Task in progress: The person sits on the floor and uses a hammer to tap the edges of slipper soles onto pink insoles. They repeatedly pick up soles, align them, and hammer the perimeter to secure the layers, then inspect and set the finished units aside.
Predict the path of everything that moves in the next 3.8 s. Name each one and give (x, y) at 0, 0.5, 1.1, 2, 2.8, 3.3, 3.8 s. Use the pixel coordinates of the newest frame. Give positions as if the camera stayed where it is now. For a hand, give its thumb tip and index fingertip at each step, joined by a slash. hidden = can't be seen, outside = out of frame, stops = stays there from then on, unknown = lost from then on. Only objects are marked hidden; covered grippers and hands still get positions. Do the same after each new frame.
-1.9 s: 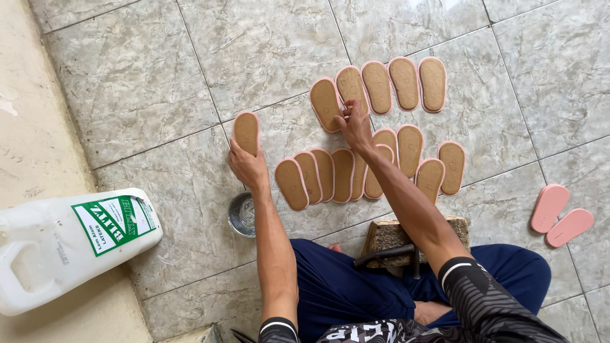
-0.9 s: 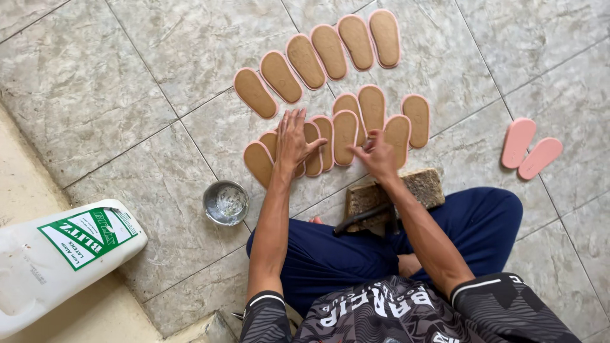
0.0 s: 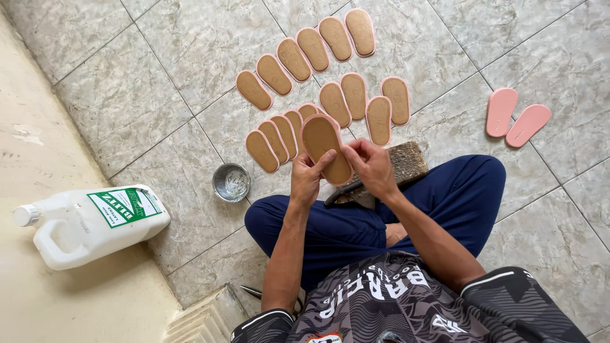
tan sole with pink rim: (327, 150) (317, 155) (245, 110) (235, 106) stops
tan sole with pink rim: (335, 105) (335, 105) (335, 105) (335, 107) (333, 150) (325, 152) (278, 137)
left hand: (331, 154)/(334, 151) (322, 158)/(323, 152) (244, 100)/(247, 100) (308, 135)/(295, 128) (332, 147)/(333, 136) (321, 147)/(321, 136) (276, 135)/(276, 126)
right hand: (347, 149)/(344, 151) (348, 169)/(348, 174) (380, 187)/(378, 183) (345, 124)/(364, 106) (351, 142)/(343, 141) (349, 157)/(346, 158) (345, 183)/(345, 189)

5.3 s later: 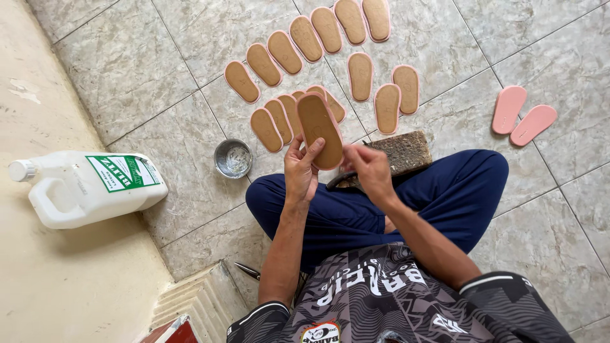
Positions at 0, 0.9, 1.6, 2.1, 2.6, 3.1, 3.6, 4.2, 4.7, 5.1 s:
tan sole with pink rim: (241, 82) (241, 82) (241, 82) (241, 82) (241, 82) (239, 88) (296, 113) (304, 129) (239, 121) (235, 77)
tan sole with pink rim: (319, 131) (318, 128) (296, 120) (220, 102) (220, 99) (215, 106) stops
left hand: (319, 143)/(314, 131) (317, 140)/(308, 132) (293, 141)/(288, 131) (229, 101)/(225, 100) (224, 103)/(207, 93) (252, 84)/(257, 80) (294, 108)/(292, 95) (297, 119)/(293, 107) (227, 114)/(222, 112) (247, 82)/(240, 80)
right hand: (346, 150)/(338, 150) (348, 142)/(343, 149) (365, 109)/(367, 104) (392, 165)/(389, 180) (377, 163)/(374, 161) (357, 162)/(357, 169) (325, 103)/(319, 105) (328, 123)/(325, 125) (372, 160)/(374, 179) (383, 173)/(378, 177)

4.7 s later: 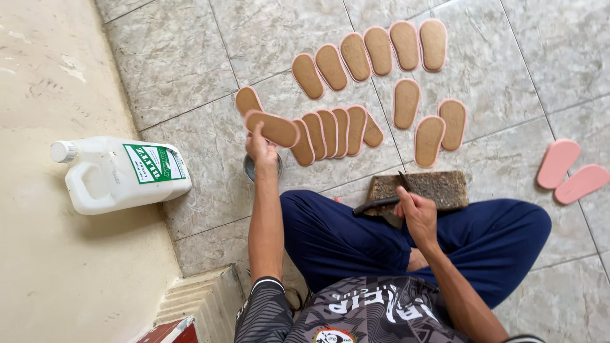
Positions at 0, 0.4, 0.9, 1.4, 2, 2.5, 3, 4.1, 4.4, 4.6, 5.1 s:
tan sole with pink rim: (273, 129) (277, 85) (300, 78) stops
tan sole with pink rim: (250, 106) (250, 106) (248, 108) (285, 86) stops
tan sole with pink rim: (406, 104) (406, 104) (406, 104) (406, 104) (402, 101) (368, 150) (354, 152) (263, 102) (271, 91) stops
left hand: (260, 118)/(255, 114) (286, 89)/(278, 86) (264, 116)/(230, 116) (279, 86)/(264, 88) (338, 143)/(334, 129) (360, 154)/(364, 148) (342, 152)/(343, 143) (264, 96)/(259, 93) (267, 88)/(250, 88) (332, 108)/(322, 94) (341, 135)/(331, 119)
right hand: (401, 190)/(398, 208) (409, 203)/(402, 206) (411, 204)/(405, 205) (408, 203)/(403, 205) (389, 118)/(417, 97) (388, 145)/(377, 150) (396, 159)/(380, 160) (418, 207)/(417, 215) (434, 215)/(429, 234) (414, 208)/(422, 202) (368, 146)/(390, 131)

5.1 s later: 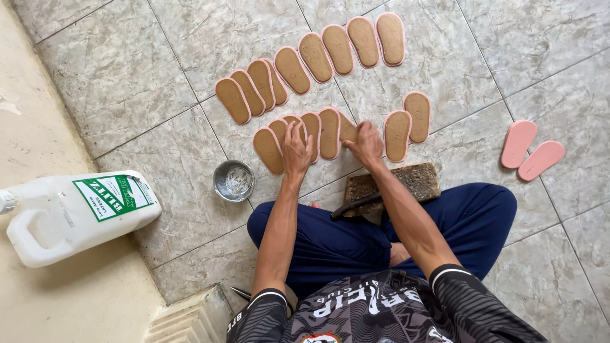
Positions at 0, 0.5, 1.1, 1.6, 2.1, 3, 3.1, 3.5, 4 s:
tan sole with pink rim: (348, 131) (354, 122) (360, 166) (352, 169) (345, 165) (352, 202) (353, 203) (348, 191) (227, 132)
tan sole with pink rim: (329, 132) (339, 134) (340, 147) stops
left hand: (313, 136)/(300, 121) (336, 156)/(329, 135) (354, 160)/(355, 152) (348, 162)/(348, 151) (333, 157)/(330, 146) (351, 188)/(349, 179) (347, 184)/(345, 176) (339, 174)/(337, 164) (217, 140)/(210, 140)
right hand: (341, 143)/(360, 126) (348, 141)/(372, 119) (384, 150)/(372, 148) (375, 172)/(370, 176) (360, 184)/(363, 164) (371, 180)/(361, 184) (375, 176)/(362, 177) (361, 184)/(353, 187) (363, 204)/(359, 207)

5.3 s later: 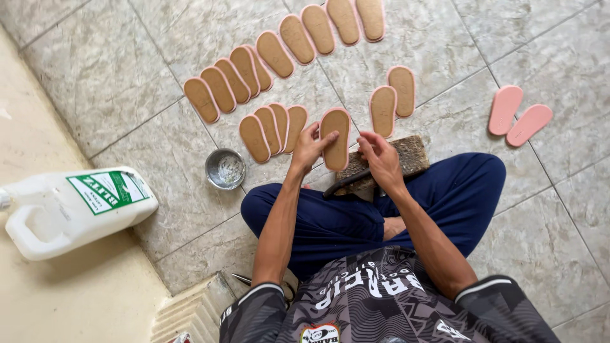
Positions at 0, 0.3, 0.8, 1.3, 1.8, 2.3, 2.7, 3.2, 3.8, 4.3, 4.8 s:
tan sole with pink rim: (335, 139) (348, 154) (354, 161) (375, 186) (369, 186) (247, 141) (254, 99) (273, 68) stops
tan sole with pink rim: (280, 127) (280, 127) (280, 127) (280, 127) (280, 127) (280, 127) (280, 127) (283, 124) (287, 126) (336, 145) (357, 150)
left hand: (337, 133)/(334, 124) (338, 141)/(336, 130) (337, 144)/(320, 131) (357, 163)/(356, 153) (353, 165)/(352, 156) (234, 137)/(227, 134) (263, 106)/(254, 101) (300, 121)/(276, 100) (307, 130)/(301, 98) (329, 110)/(322, 107) (325, 128)/(338, 126)
right hand: (361, 140)/(360, 135) (358, 131)/(352, 136) (365, 153)/(363, 146) (370, 130)/(358, 138) (373, 143)/(358, 143) (356, 200)/(348, 205) (377, 189)/(371, 188) (379, 189)/(375, 184) (371, 190)/(368, 187) (354, 158)/(360, 134) (367, 150)/(364, 138)

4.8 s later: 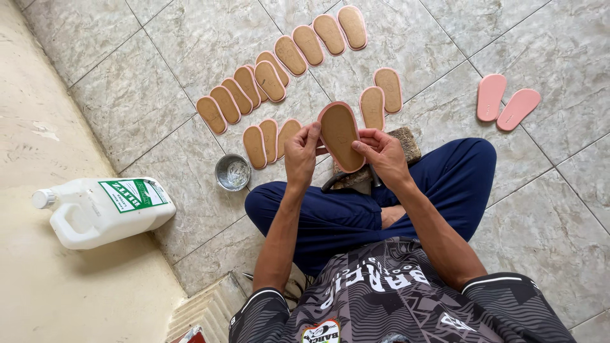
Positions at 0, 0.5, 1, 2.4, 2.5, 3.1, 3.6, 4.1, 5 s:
tan sole with pink rim: (341, 137) (346, 126) (320, 122) (259, 94) stops
tan sole with pink rim: (269, 140) (269, 140) (269, 140) (300, 135) (316, 137) (322, 141) (335, 158) (329, 167) (331, 139)
left hand: (315, 124)/(329, 124) (328, 152)/(331, 146) (320, 141)/(318, 135) (313, 127)/(303, 122) (307, 123)/(301, 121) (300, 123)/(298, 124) (325, 164)/(325, 150) (324, 170)/(323, 159) (327, 149)/(322, 147)
right hand: (357, 142)/(355, 134) (360, 134)/(360, 124) (357, 144)/(349, 149) (377, 169)/(380, 184) (381, 149)/(372, 161) (353, 151)/(348, 160) (352, 143)/(350, 140) (358, 146)/(354, 147) (352, 134)/(343, 134)

